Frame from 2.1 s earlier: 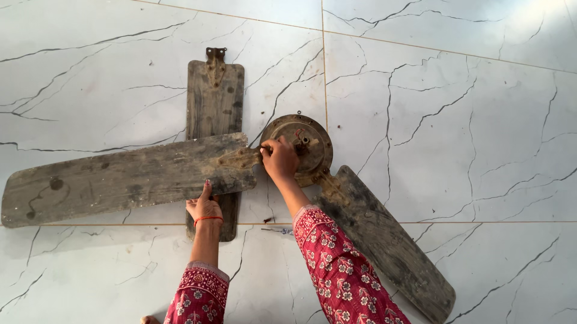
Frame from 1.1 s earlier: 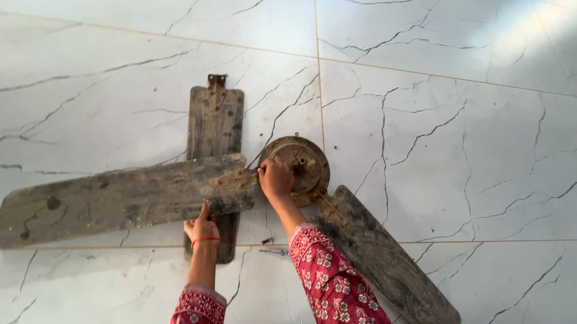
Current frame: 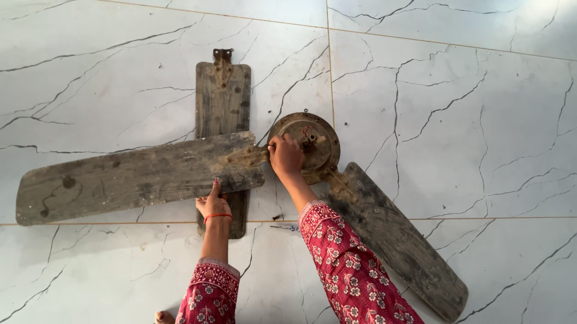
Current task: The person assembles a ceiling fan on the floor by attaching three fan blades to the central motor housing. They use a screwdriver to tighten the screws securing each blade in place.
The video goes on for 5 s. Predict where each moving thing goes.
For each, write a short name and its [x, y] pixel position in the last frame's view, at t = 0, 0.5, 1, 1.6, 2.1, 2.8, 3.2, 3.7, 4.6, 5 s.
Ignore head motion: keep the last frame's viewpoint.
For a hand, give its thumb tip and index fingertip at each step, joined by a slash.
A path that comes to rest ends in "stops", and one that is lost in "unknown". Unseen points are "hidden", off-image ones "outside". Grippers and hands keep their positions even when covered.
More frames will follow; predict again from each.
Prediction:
dusty grey-brown fan blade with dark spots: [141, 178] [139, 180] [136, 182] [138, 185] [140, 182] [141, 183] [145, 181] [151, 186] [156, 181] [160, 178]
left hand: [217, 181]/[206, 190] [216, 183]/[206, 194] [216, 184]/[203, 193] [216, 186]/[205, 194] [215, 185]/[204, 196] [216, 186]/[205, 197] [217, 185]/[206, 198] [217, 187]/[207, 197] [224, 186]/[222, 191] [229, 185]/[227, 190]
right hand: [270, 146]/[271, 145] [269, 148]/[273, 148] [270, 150]/[271, 147] [269, 150]/[272, 150] [267, 149]/[273, 150] [267, 151]/[273, 151] [268, 150]/[270, 149] [267, 155]/[269, 150] [267, 170]/[273, 147] [273, 174]/[278, 151]

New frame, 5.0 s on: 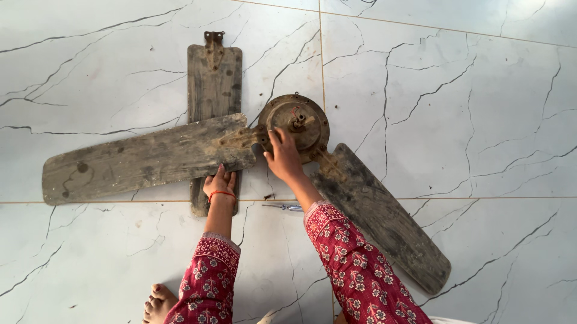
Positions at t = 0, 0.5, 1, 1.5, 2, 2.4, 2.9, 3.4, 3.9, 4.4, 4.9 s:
dusty grey-brown fan blade with dark spots: [150, 159] [148, 159] [146, 158] [141, 160] [141, 159] [140, 159] [137, 157] [141, 148] [133, 155] [139, 159] [141, 159]
left hand: [220, 166]/[218, 172] [218, 159]/[189, 173] [259, 166]/[230, 134] [234, 170]/[236, 139] [224, 170]/[235, 138] [229, 169]/[243, 141] [230, 168]/[245, 139] [234, 168]/[249, 136] [239, 171]/[251, 139] [245, 172]/[252, 139] [245, 170]/[252, 137]
right hand: [264, 155]/[269, 131] [266, 158]/[270, 133] [266, 160]/[268, 134] [264, 162]/[266, 135] [266, 163]/[265, 137] [265, 176]/[256, 167] [262, 194]/[262, 180] [257, 197]/[257, 183] [265, 194]/[271, 173] [278, 200]/[277, 192] [283, 204]/[281, 196]

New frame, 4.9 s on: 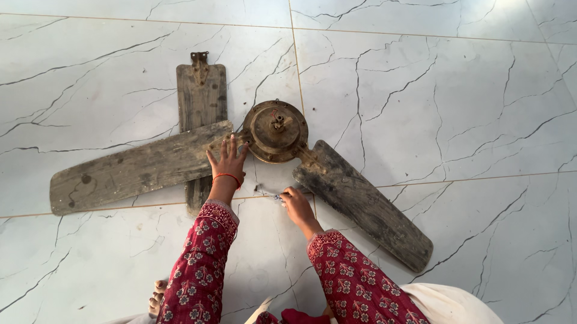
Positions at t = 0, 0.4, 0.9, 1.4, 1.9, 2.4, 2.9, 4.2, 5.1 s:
dusty grey-brown fan blade with dark spots: [145, 168] [142, 167] [127, 166] [129, 168] [123, 167] stops
clear screwdriver with red cap: [277, 197] [274, 197] [271, 201] [267, 206] stops
left hand: [243, 173]/[246, 142] [242, 177]/[246, 144] [239, 174]/[242, 142] [240, 176]/[244, 142] [250, 157]/[254, 139] [255, 151]/[258, 146] [245, 147]/[242, 143] [237, 143]/[238, 139] [239, 143]/[242, 142]
right hand: [282, 203]/[279, 196] [277, 208]/[279, 196] [276, 197]/[275, 192] [266, 171]/[268, 168] [263, 147]/[263, 140] [257, 149]/[259, 144] [274, 172]/[275, 139] [277, 177]/[274, 141] [274, 179]/[273, 142]

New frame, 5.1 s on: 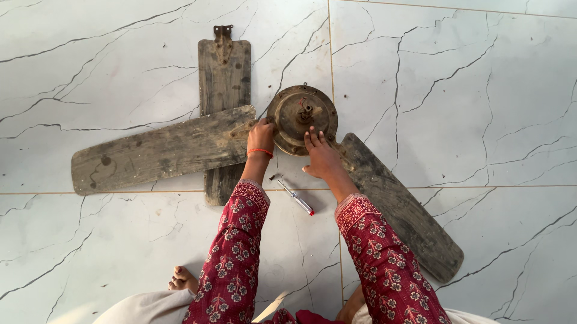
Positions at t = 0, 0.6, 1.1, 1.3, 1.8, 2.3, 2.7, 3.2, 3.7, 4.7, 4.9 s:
left hand: [272, 130]/[275, 130] [271, 133]/[275, 133] [271, 133]/[275, 129] [274, 131]/[272, 130] [275, 131]/[269, 130] [276, 129]/[271, 128] [289, 136]/[282, 131] [295, 138]/[288, 130] [251, 140]/[224, 126] [225, 145]/[204, 168] [229, 144]/[220, 157]
right hand: [305, 171]/[307, 132] [304, 171]/[306, 132] [304, 173]/[307, 133] [305, 173]/[307, 133] [305, 174]/[309, 134] [295, 155]/[303, 127] [294, 147]/[294, 133] [301, 143]/[302, 133] [298, 144]/[304, 140] [294, 153]/[302, 148] [294, 154]/[301, 149]

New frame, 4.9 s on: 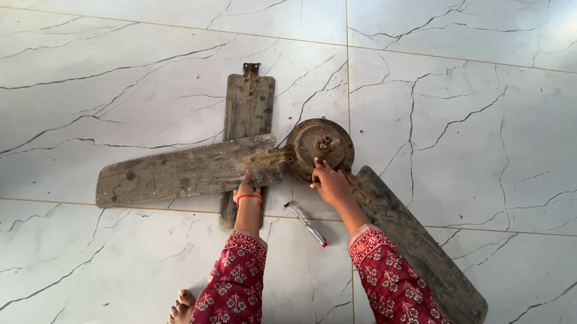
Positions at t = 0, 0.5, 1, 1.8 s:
dusty grey-brown fan blade with dark spots: [189, 171] [188, 172] [189, 172] [192, 185]
left hand: [247, 175]/[237, 188] [246, 176]/[234, 182] [250, 183]/[241, 186] [257, 189]/[248, 195]

